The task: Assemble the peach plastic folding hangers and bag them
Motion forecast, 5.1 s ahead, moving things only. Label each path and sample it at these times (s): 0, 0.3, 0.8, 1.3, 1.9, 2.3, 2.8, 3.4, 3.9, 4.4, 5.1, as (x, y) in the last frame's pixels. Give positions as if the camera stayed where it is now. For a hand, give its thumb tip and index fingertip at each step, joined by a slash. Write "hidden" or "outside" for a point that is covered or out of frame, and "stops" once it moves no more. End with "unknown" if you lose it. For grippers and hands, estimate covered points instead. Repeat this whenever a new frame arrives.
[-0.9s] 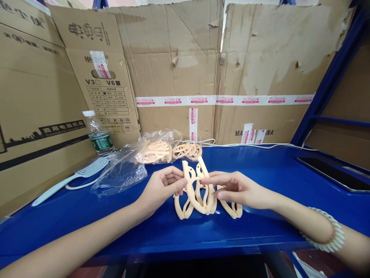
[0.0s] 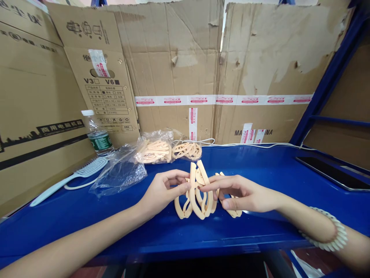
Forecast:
peach folding hanger: (200, 191) (240, 174) (254, 191) (253, 194) (240, 175) (235, 169) (234, 168) (233, 172) stops
peach folding hanger: (230, 198) (230, 198) (230, 198) (230, 198) (220, 175) (216, 170) stops
peach folding hanger: (209, 198) (209, 198) (209, 198) (209, 198) (201, 174) (200, 169) (200, 175) stops
peach folding hanger: (183, 202) (183, 202) (183, 202) (188, 192) (184, 175) (184, 169) (185, 171) stops
clear plastic bag: (119, 171) (119, 171) (119, 171) (119, 171) (119, 171) (119, 171) (119, 171) (117, 169) (139, 150) (220, 204) (208, 212)
left hand: (193, 185)/(193, 178) (189, 190)/(193, 180) (192, 211)/(203, 198) (200, 244)/(212, 207) (208, 215)/(209, 183) (204, 202)/(207, 177) (195, 192)/(203, 169) (145, 164)/(140, 146) (146, 153)/(163, 126) (191, 190)/(205, 173) (182, 184)/(195, 159)
right hand: (222, 207)/(201, 190) (242, 167)/(238, 174) (252, 191)/(252, 192) (250, 199)/(237, 182) (215, 208)/(205, 178) (210, 195)/(202, 171) (212, 191)/(202, 170) (214, 182)/(206, 173) (220, 167)/(213, 164) (222, 177)/(214, 151) (221, 166)/(214, 156)

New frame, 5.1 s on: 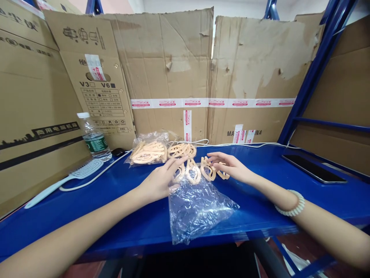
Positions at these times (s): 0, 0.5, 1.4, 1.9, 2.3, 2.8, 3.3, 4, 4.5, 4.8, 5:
clear plastic bag: (198, 205) (201, 208) (199, 204) (202, 204) (200, 198) (198, 187) (191, 169) (184, 163) (187, 167) (186, 164) (186, 157)
left hand: (177, 182)/(188, 159) (176, 173)/(190, 161) (173, 166)/(177, 161) (177, 157)/(182, 159) (185, 171)/(177, 148) (180, 162)/(177, 162) (179, 163)/(178, 158) (175, 159)/(171, 157) stops
right hand: (213, 165)/(206, 156) (209, 173)/(202, 164) (210, 170)/(204, 159) (210, 173)/(204, 160) (212, 169)/(209, 148) (215, 162)/(212, 148) (209, 168)/(210, 170) (214, 160)/(213, 160) (210, 164)/(212, 165) (214, 158)/(217, 163) (217, 158)/(215, 154)

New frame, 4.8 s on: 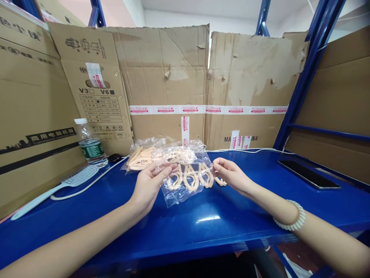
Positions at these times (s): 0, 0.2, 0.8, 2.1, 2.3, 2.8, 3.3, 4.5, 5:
peach folding hanger: (219, 176) (219, 176) (219, 176) (219, 176) (219, 176) (235, 181) (225, 225) (210, 202) (209, 202)
clear plastic bag: (184, 171) (184, 165) (194, 173) (204, 230) (203, 229) (202, 227) (201, 224) (204, 231) (209, 234)
left hand: (175, 167)/(171, 164) (174, 168)/(170, 164) (170, 180)/(180, 182) (180, 225)/(182, 231) (178, 224)/(182, 235) (188, 242)/(203, 234) (188, 240)/(206, 226) (204, 257)/(198, 214) (197, 241)/(199, 207)
right hand: (212, 164)/(214, 169) (214, 165)/(212, 161) (217, 167)/(216, 167) (230, 168)/(213, 161) (228, 168)/(211, 165) (253, 178)/(242, 176) (279, 277)/(237, 249) (238, 228)/(230, 224) (231, 213)/(232, 220)

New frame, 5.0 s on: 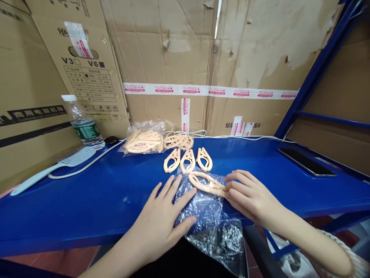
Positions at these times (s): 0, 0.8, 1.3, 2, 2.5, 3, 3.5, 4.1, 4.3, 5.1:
peach folding hanger: (208, 184) (184, 177) (175, 178) (169, 181) stops
peach folding hanger: (204, 160) (204, 160) (204, 160) (204, 160) (210, 163) (223, 151) (213, 186) (177, 211) (171, 216) (171, 216)
clear plastic bag: (205, 212) (192, 204) (191, 202) (190, 199) (187, 201) (183, 202) stops
left hand: (193, 219)/(196, 189) (169, 210)/(178, 186) (168, 215)/(176, 190) (167, 217)/(171, 179) (194, 191)/(209, 191) (196, 187)/(199, 196) (195, 185)/(199, 192) (197, 186)/(201, 192) (196, 185)/(201, 191) (160, 187)/(166, 177)
right hand: (228, 195)/(228, 201) (205, 181)/(195, 175) (194, 181)/(195, 177) (216, 154)/(198, 149) (223, 166)/(213, 159) (235, 155)/(228, 145) (224, 190)/(215, 176) (200, 220)/(202, 203) (199, 216)/(194, 203) (203, 151)/(194, 145)

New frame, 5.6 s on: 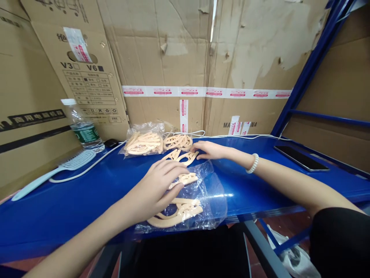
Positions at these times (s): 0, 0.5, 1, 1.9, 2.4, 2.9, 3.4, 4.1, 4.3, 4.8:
peach folding hanger: (187, 158) (187, 157) (187, 157) (194, 157) (220, 157) (190, 176) (170, 178) stops
peach folding hanger: (171, 157) (171, 157) (171, 157) (171, 157) (171, 157) (171, 157) (171, 157) (171, 157) (163, 159) (169, 151)
clear plastic bag: (185, 199) (185, 199) (184, 199) (179, 199) (179, 200) (181, 200) (178, 197) (175, 195) stops
left hand: (182, 184)/(193, 177) (192, 188)/(210, 190) (196, 187)/(204, 191) (193, 180)/(202, 188) (195, 181)/(200, 187) (195, 173)/(200, 176) (156, 182)/(163, 167) (151, 189)/(155, 171) (149, 190)/(153, 172) (220, 208)/(217, 187)
right hand: (196, 159)/(190, 154) (197, 160)/(188, 151) (198, 160)/(196, 156) (204, 159)/(196, 153) (237, 154)/(229, 148) (203, 176)/(201, 169) (190, 178)/(195, 171) (182, 151)/(172, 155) (177, 155)/(168, 158) (176, 150)/(173, 145)

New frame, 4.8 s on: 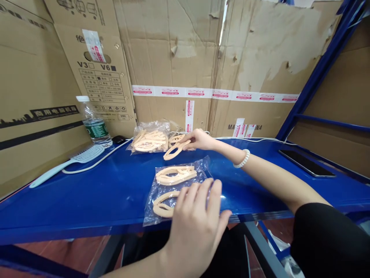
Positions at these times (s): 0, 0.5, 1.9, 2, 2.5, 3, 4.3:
peach folding hanger: (171, 205) (171, 205) (171, 205) (171, 205) (171, 205) (161, 202) (159, 202)
peach folding hanger: (177, 149) (238, 175) (169, 202) (167, 201) (167, 201) (162, 197) (161, 196)
clear plastic bag: (179, 191) (184, 193) (177, 194) (178, 195) (177, 195) (172, 196) (171, 197)
left hand: (224, 206)/(222, 186) (236, 225)/(239, 209) (153, 222)/(158, 208) (153, 223)/(157, 204) (196, 217)/(199, 214) (181, 233)/(181, 221) (166, 232)/(173, 219)
right hand: (182, 149)/(179, 144) (247, 181)/(237, 169) (192, 219)/(187, 208) (200, 207)/(190, 205) (218, 182)/(209, 170) (212, 185)/(211, 184) (196, 176)/(197, 177)

